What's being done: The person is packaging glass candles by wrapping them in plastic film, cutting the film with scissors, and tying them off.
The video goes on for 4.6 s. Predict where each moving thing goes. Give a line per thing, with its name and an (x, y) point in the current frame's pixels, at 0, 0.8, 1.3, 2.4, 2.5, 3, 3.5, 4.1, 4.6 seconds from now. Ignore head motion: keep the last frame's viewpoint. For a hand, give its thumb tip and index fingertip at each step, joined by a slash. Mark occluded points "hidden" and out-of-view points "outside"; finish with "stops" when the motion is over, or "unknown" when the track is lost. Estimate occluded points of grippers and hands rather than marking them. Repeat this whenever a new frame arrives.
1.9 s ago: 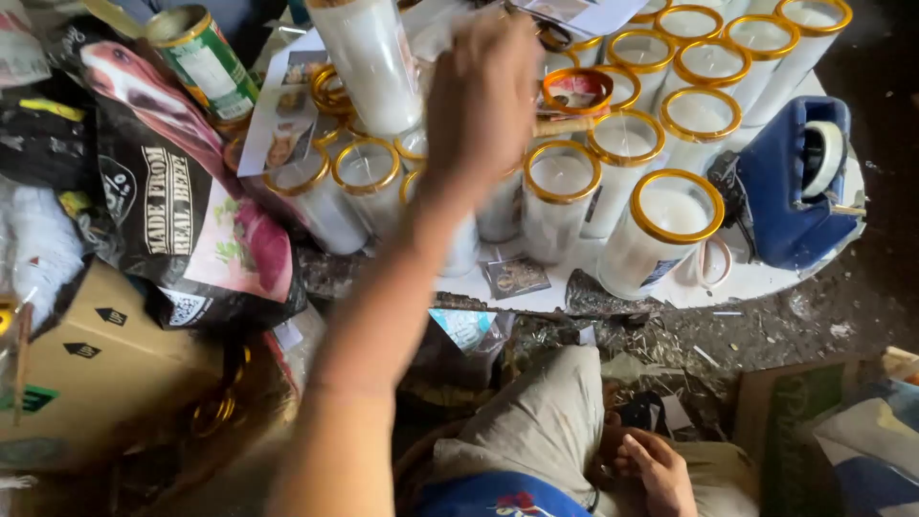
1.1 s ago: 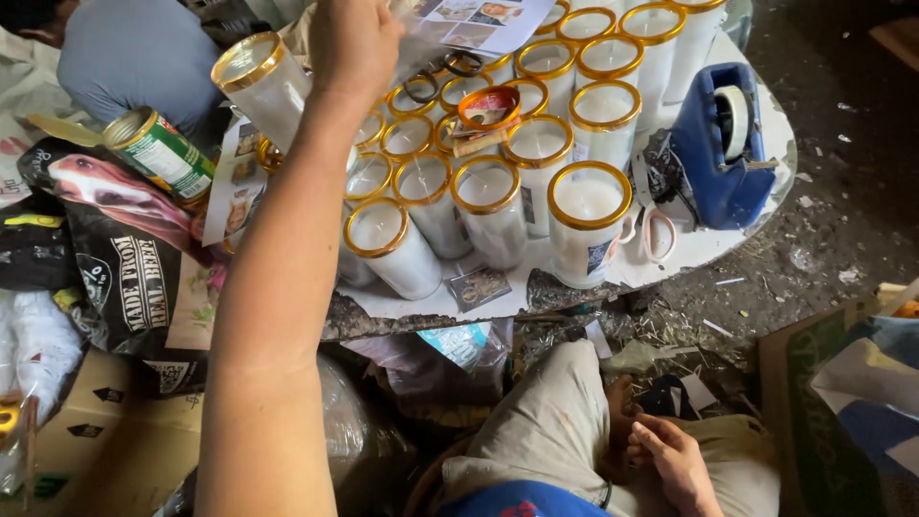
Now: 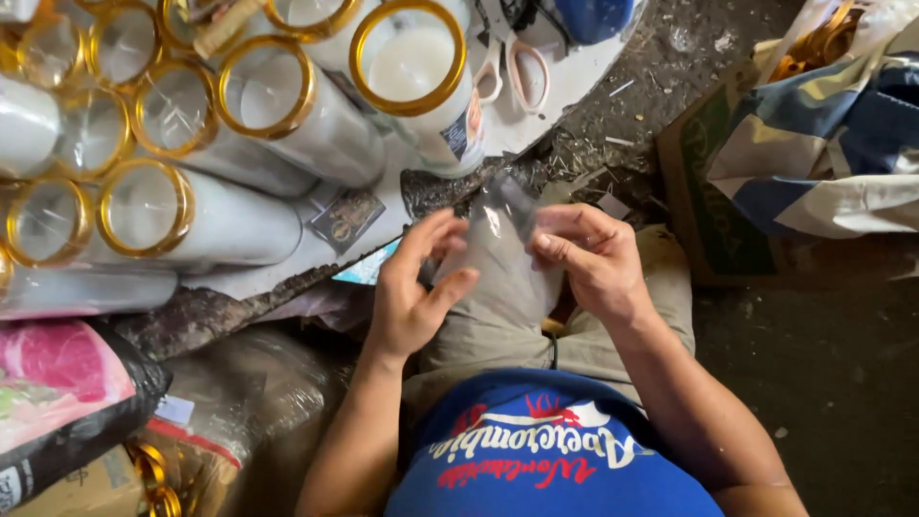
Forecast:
clear plastic sleeve: (500, 251) (484, 232) (442, 274) (429, 302) (433, 308) (441, 311) (442, 316) stops
white-handled scissors: (507, 50) (507, 50) (521, 110) (576, 305) (575, 312) (570, 325) (563, 324) (555, 322) (547, 316)
left hand: (476, 271)/(449, 212) (447, 250)/(444, 246) (389, 265)/(401, 267) (404, 232)/(410, 234) (413, 229)/(417, 232) (431, 230)/(432, 227) (432, 233)/(433, 230) (433, 241)/(436, 240) (441, 251)/(446, 250)
right hand: (531, 240)/(537, 220) (539, 179)/(537, 178) (514, 92)/(521, 96) (592, 358)/(579, 306) (590, 363)/(575, 313) (595, 371)/(568, 322) (592, 369)/(564, 323) (584, 366)/(560, 322) (576, 359)/(552, 315)

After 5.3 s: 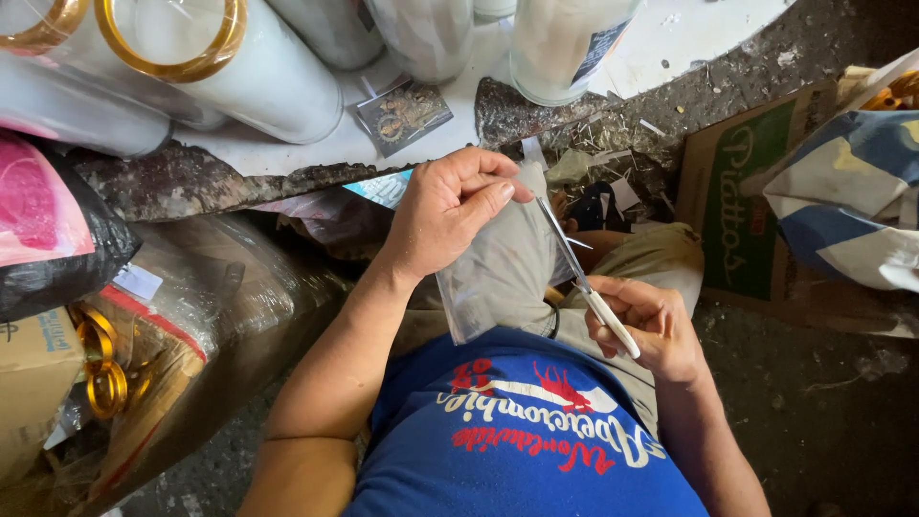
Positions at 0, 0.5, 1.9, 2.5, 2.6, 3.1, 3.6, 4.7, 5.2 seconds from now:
clear plastic sleeve: (491, 261) (491, 262) (509, 289) (575, 277) (631, 246) (601, 240) (581, 222) (556, 210) (565, 240)
white-handled scissors: (586, 284) (587, 284) (625, 281) (661, 217) (748, 198) (679, 195) (656, 296) (711, 189) (689, 11)
left hand: (509, 186)/(518, 177) (517, 190)/(529, 183) (551, 229)/(558, 233) (578, 262)/(602, 228) (535, 255)/(551, 237) (562, 233)/(572, 227) (587, 200)/(580, 204) (528, 224)/(529, 222) (511, 258)/(495, 265)
right hand: (598, 335)/(584, 286) (596, 331)/(586, 281) (636, 326)/(623, 271) (616, 246)/(666, 176) (682, 230)/(757, 168) (651, 233)/(692, 180) (699, 340)/(605, 298) (645, 232)/(691, 178) (689, 6)/outside

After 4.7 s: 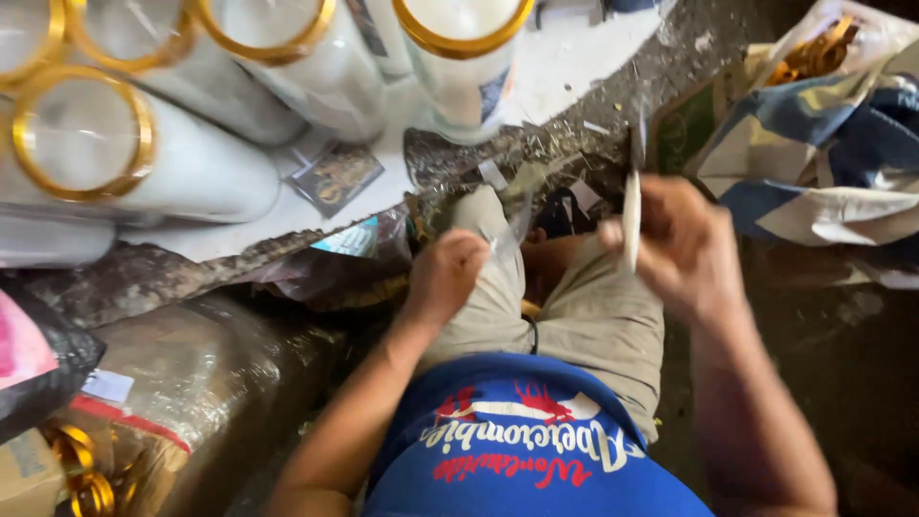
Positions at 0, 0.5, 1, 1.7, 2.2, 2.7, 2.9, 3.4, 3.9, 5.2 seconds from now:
clear plastic sleeve: (510, 233) (522, 261) (532, 274) (576, 236) (579, 253) (583, 269) (568, 278) (579, 260) (585, 241) hidden
white-handled scissors: (635, 194) (580, 42) outside stops
gold-rimmed glass candle with portrait label: (462, 57) (462, 57) (470, 35) (500, 49) stops
left hand: (487, 251)/(488, 248) (475, 287)/(461, 297) (499, 295)/(486, 297) (595, 301)/(585, 303) (586, 304)/(590, 303) (575, 299)/(577, 301) (538, 283)/(545, 291) (571, 303)/(560, 293) (573, 297)/(560, 290) outside
right hand: (587, 243)/(617, 187) (578, 38)/(568, 32) (458, 132)/outside (588, 283)/(593, 276) (574, 285)/(583, 276) (581, 281)/(592, 270) (596, 288)/(600, 277) (602, 284)/(611, 270) (593, 291)/(602, 294) outside

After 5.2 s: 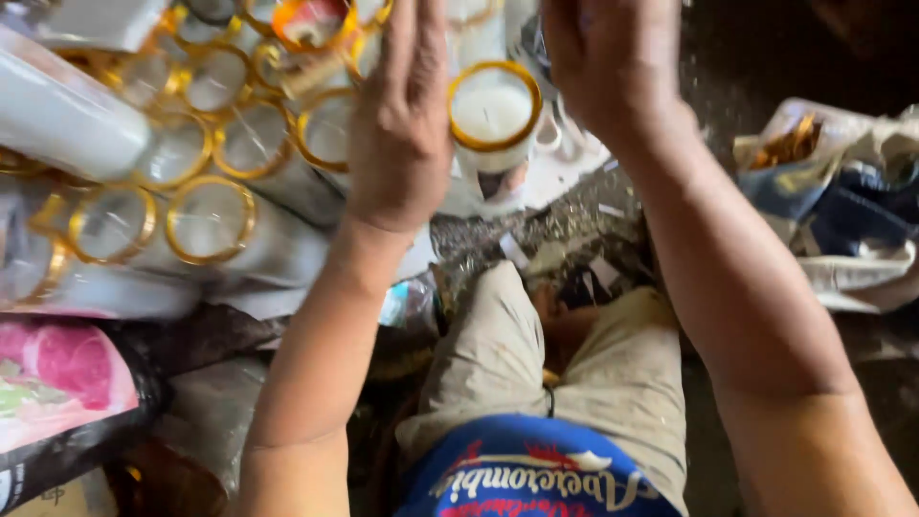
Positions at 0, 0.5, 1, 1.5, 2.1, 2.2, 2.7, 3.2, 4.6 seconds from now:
clear plastic sleeve: hidden (488, 17) outside (627, 45) (547, 44) (551, 48) (577, 53) (525, 186) (528, 305)
gold-rimmed glass candle with portrait label: (495, 132) (495, 132) (495, 132) (497, 132) (499, 130) (497, 134) (513, 136) (525, 199) (518, 276)
left hand: (412, 65)/outside (466, 117)/(457, 72) (481, 193)/(514, 148) (501, 145)/(452, 63) (524, 181)/(461, 99) (526, 173)/(458, 83) (553, 163)/(470, 52) (582, 235)/(515, 148) (540, 321)/(527, 249)
right hand: outside/(584, 28) (543, 57)/(535, 55) (546, 115)/(537, 114) (517, 143)/(533, 36) (515, 170)/(517, 94) (522, 167)/(520, 95) (534, 178)/(534, 130) (539, 288)/(558, 225) (552, 331)/(556, 287)

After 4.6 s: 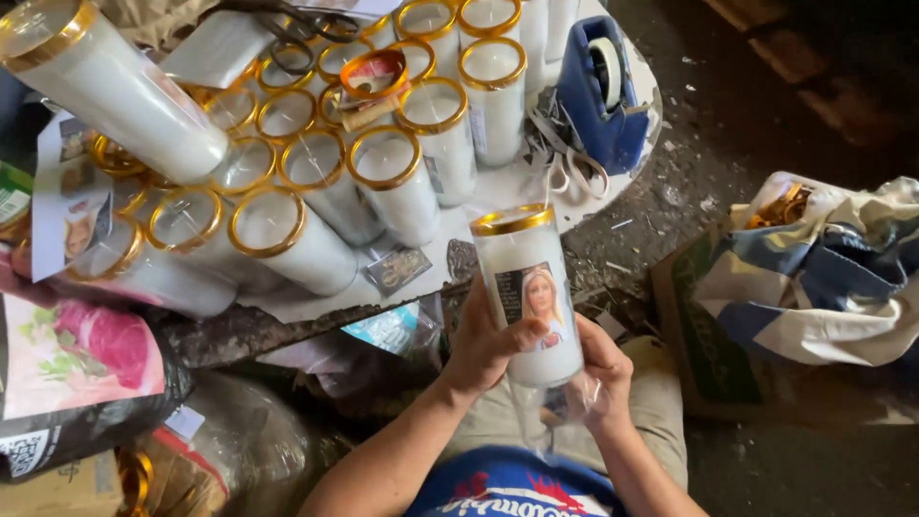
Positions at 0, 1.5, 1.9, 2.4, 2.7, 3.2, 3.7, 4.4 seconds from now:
clear plastic sleeve: (534, 323) (506, 391) (490, 416) (469, 448) (512, 451) (528, 424) (514, 403) (537, 392)
gold-rimmed glass candle with portrait label: (527, 294) (496, 393) (481, 419) (461, 453) (503, 455) (511, 421) (507, 404) (520, 399)
left hand: (545, 325)/(536, 268) (504, 390)/(497, 376) (487, 395)/(482, 409) (477, 409)/(538, 397) (508, 432)/(570, 439) (518, 424)/(569, 413) (545, 418)/(561, 387) (553, 426)/(545, 356)
right hand: (556, 354)/(561, 315) (526, 381)/(511, 377) (525, 402)/(513, 400) (520, 452)/(513, 450) (558, 443)/(580, 454) (564, 396)/(565, 404) (567, 372)/(559, 368) (556, 362)/(554, 366)

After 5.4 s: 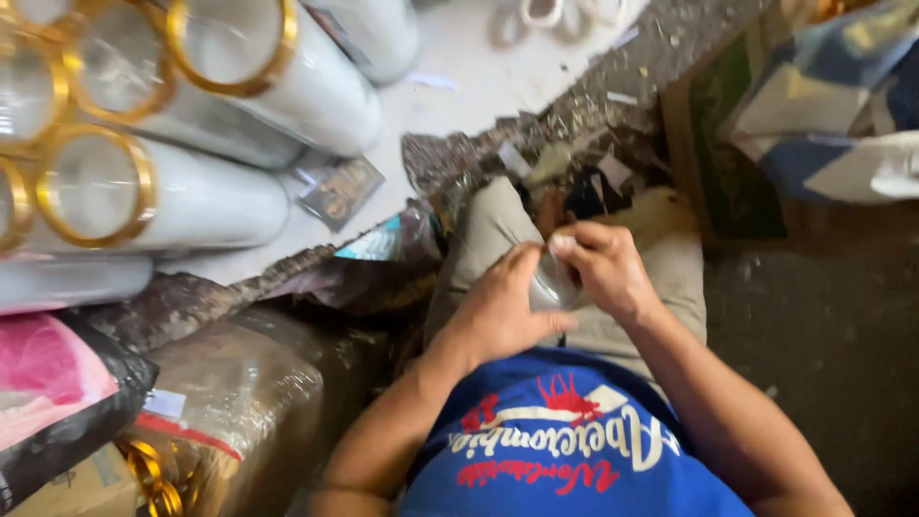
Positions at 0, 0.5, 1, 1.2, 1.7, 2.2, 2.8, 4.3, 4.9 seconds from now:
clear plastic sleeve: (546, 284) (528, 289) (530, 291) (525, 296) (514, 307) (512, 304) (511, 299) (512, 308) (512, 308)
gold-rimmed glass candle with portrait label: (534, 290) (519, 298) (527, 296) (522, 315) (511, 307) (509, 304) (508, 299) (507, 313) (504, 310)
strip of clear tape: hidden hidden hidden hidden outside outside outside (534, 266) (537, 286)
left hand: (571, 316)/(548, 250) (551, 326)/(533, 252) (545, 331)/(523, 273) (542, 337)/(525, 288) (545, 338)/(523, 296) (538, 333)/(514, 295) (539, 332)/(516, 290) (502, 328)/(516, 270) (510, 301)/(510, 270)
right hand: (551, 243)/(552, 250) (537, 258)/(536, 259) (524, 230)/(527, 227) (516, 252)/(520, 251) outside outside outside (559, 294)/(545, 273) (544, 297)/(545, 273)

